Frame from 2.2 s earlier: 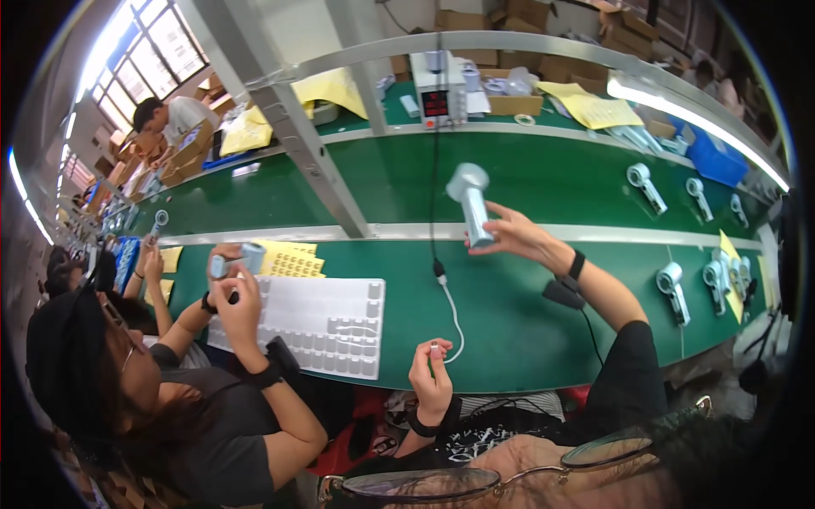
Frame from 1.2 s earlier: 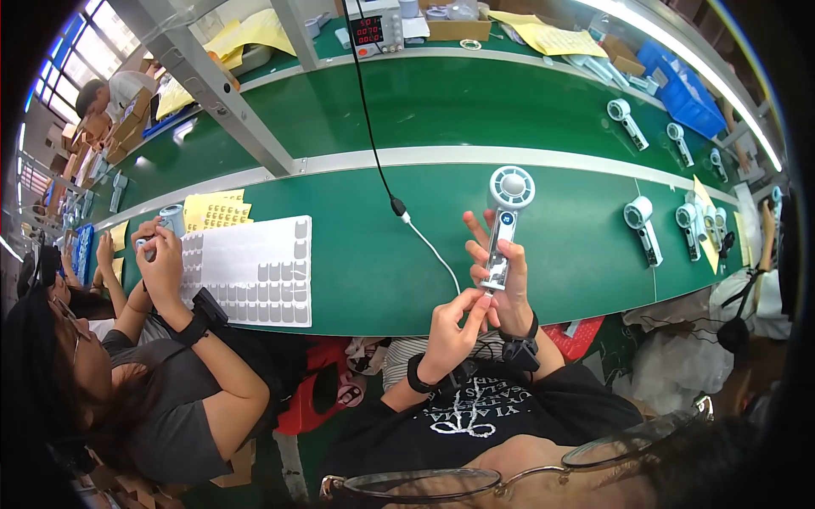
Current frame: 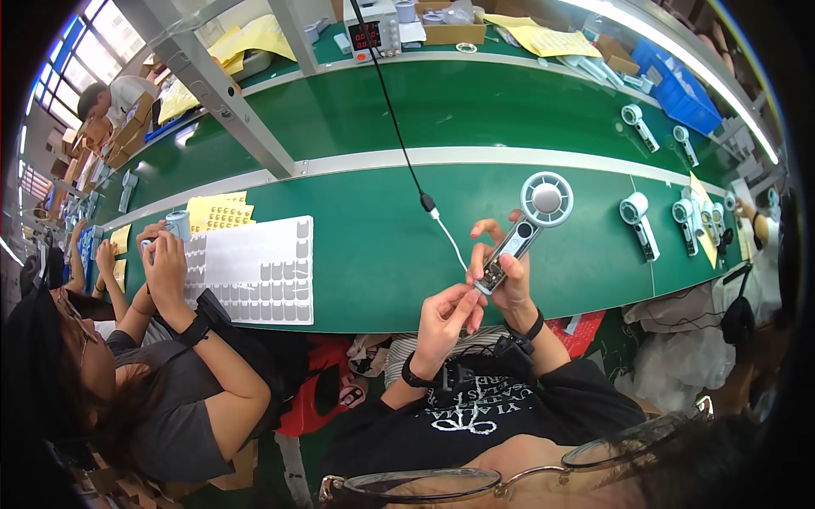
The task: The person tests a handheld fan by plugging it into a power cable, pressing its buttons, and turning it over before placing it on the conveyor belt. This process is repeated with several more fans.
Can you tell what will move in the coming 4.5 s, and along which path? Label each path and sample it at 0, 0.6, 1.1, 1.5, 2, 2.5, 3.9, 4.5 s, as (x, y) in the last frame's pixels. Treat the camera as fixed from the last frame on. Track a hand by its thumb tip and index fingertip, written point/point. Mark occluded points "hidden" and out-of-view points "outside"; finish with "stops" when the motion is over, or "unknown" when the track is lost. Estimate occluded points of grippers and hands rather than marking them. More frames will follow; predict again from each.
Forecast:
light blue handheld fan: (525, 230) (520, 243) (498, 237) (496, 236) (498, 238) (616, 198) (482, 97) (410, 109)
black and white power cable: (448, 237) (446, 238) (433, 238) (433, 239) (429, 241) (431, 239) (422, 234) (314, 270)
left hand: (473, 292)/(484, 301) (479, 303)/(488, 311) (482, 310)/(485, 301) (479, 309)/(478, 305) (482, 309)/(471, 307) (464, 315)/(459, 312) (409, 285)/(413, 284) (285, 349)/(301, 342)
right hand: (505, 257)/(506, 211) (497, 277)/(491, 222) (480, 271)/(488, 209) (476, 266)/(479, 217) (499, 245)/(483, 217) (621, 213)/(595, 174) (497, 101)/(503, 73) (382, 105)/(363, 88)

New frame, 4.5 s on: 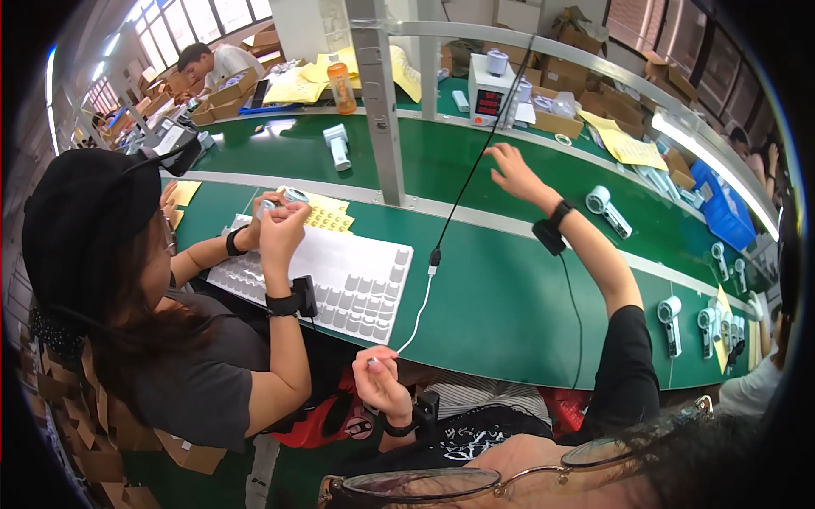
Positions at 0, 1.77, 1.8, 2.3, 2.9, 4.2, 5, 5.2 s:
light blue handheld fan: (337, 146) (502, 182) (510, 195) (563, 307) (576, 303) hidden (577, 301) (574, 301)
black and white power cable: (425, 295) (464, 285) (465, 291) (519, 308) (505, 306) (499, 306) (512, 302) (512, 298)
left hand: (373, 357)/(385, 356) (440, 332)/(448, 334) (446, 334)/(454, 336) (519, 362)/(525, 363) (526, 368)/(529, 372) (526, 363)/(525, 361) (480, 316)/(464, 282) (504, 346)/(500, 317)
right hand: (494, 173)/(484, 153) (515, 207)/(505, 196) (522, 213)/(511, 201) (562, 284)/(527, 272) (555, 321)/(529, 285) unknown

